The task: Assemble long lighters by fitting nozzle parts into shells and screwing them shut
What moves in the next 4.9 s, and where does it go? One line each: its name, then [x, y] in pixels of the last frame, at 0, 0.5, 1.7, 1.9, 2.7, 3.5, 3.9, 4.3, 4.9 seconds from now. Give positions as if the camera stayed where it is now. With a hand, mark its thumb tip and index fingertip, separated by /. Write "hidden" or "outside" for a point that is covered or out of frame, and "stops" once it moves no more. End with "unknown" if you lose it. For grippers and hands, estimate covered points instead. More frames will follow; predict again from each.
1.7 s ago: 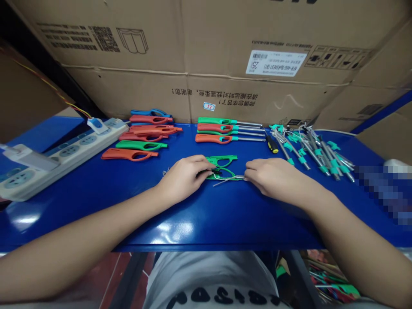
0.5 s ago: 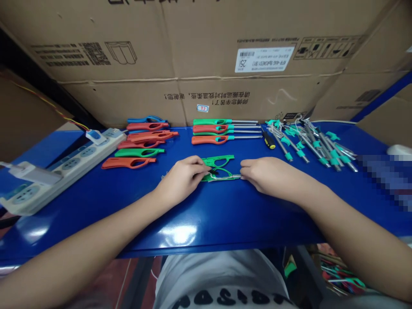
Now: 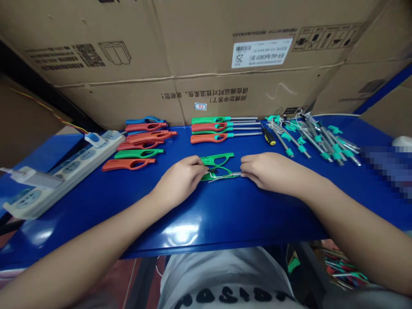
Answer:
metal nozzle tube with teal tip: [240, 174] [240, 174] [260, 173] [245, 175] [245, 173] [244, 173] [244, 174] [243, 173] hidden
left hand: [206, 171]/[210, 173] [205, 184]/[208, 172] [217, 187]/[226, 180] [215, 187]/[221, 178] [209, 188]/[224, 183] stops
right hand: [244, 173]/[251, 179] [244, 173]/[250, 177] [233, 175]/[234, 181] [238, 174]/[233, 176] [239, 180]/[238, 177] [233, 179]/[237, 179] [237, 179]/[236, 181] [233, 180]/[235, 180] [232, 178]/[235, 179]

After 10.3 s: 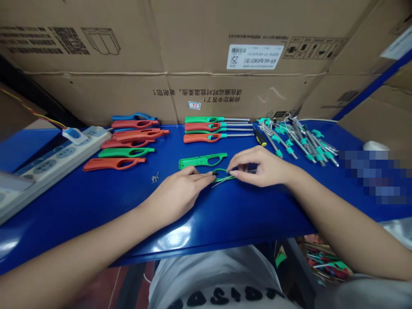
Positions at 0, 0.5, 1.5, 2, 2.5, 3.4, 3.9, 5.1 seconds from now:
green lighter shell half with inner parts: [214, 175] [213, 175] [209, 178] [206, 179] [204, 179] [202, 181] stops
metal nozzle tube with teal tip: [245, 172] [253, 174] [253, 174] [253, 174] [253, 174] [253, 174] [245, 170] [246, 172]
small teal plastic trigger: hidden hidden [242, 150] [237, 157] [239, 156] [217, 176] [214, 177] [213, 179]
left hand: [202, 186]/[217, 177] [201, 183]/[214, 176] [205, 185]/[212, 175] [205, 185]/[209, 175] [203, 184]/[206, 173] [205, 188]/[211, 178] stops
right hand: [234, 174]/[229, 175] [279, 137]/[276, 135] [240, 157]/[239, 152] [239, 164]/[239, 156] [239, 156]/[248, 155] [229, 176]/[227, 180] [225, 177]/[222, 180] [225, 178]/[222, 183]

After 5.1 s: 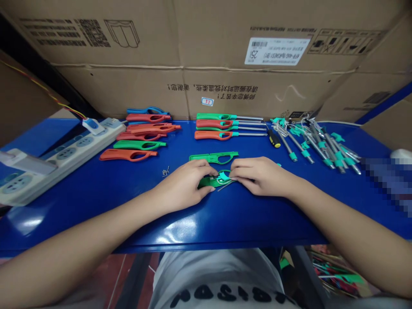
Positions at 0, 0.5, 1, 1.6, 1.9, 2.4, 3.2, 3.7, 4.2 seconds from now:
green lighter shell half with inner parts: [210, 180] [210, 181] [215, 179] stops
metal nozzle tube with teal tip: [257, 173] [258, 173] [260, 176] [247, 179] [249, 177] [251, 174] [264, 172] [263, 172] [251, 176]
left hand: [213, 187]/[219, 177] [213, 189]/[219, 175] [225, 184]/[220, 184] [224, 182]/[221, 183] [219, 179]/[219, 183] [219, 176]/[220, 178] [220, 179]/[220, 182] stops
right hand: [236, 178]/[232, 182] [232, 182]/[232, 185] [227, 187]/[225, 173] [232, 185]/[226, 176] [234, 182]/[227, 174] [236, 181]/[228, 171] [231, 179]/[228, 176] [231, 181]/[227, 173] [237, 184]/[235, 175]

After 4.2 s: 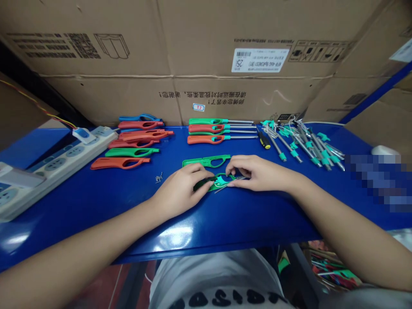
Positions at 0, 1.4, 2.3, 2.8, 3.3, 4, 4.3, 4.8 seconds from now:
metal nozzle tube with teal tip: [243, 178] [256, 174] stops
small metal and white valve part: hidden hidden hidden [204, 159] [198, 159] [203, 163] [203, 164] [207, 167]
left hand: [212, 183]/[216, 179] [211, 187]/[220, 176] [211, 185]/[215, 177] [214, 167]/[218, 162] [204, 160]/[209, 163] [208, 162]/[204, 168] [209, 162]/[204, 170] [214, 167]/[210, 172]
right hand: [229, 186]/[228, 178] [290, 135]/[287, 131] [290, 132]/[291, 134] [220, 168]/[221, 165] [222, 194]/[219, 190] [221, 187]/[227, 188] [222, 192]/[221, 190] [220, 174]/[225, 174]

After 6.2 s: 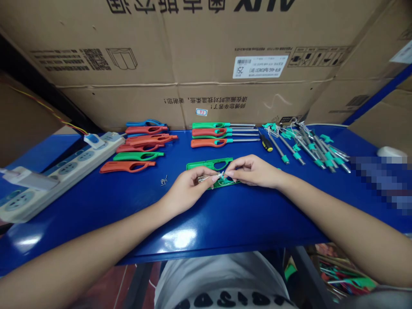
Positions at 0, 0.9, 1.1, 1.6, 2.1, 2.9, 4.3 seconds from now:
right hand: [226, 175]/[226, 178] [224, 176]/[225, 178] [223, 175]/[224, 177] [221, 177]/[224, 178] [223, 168]/[230, 172] stops

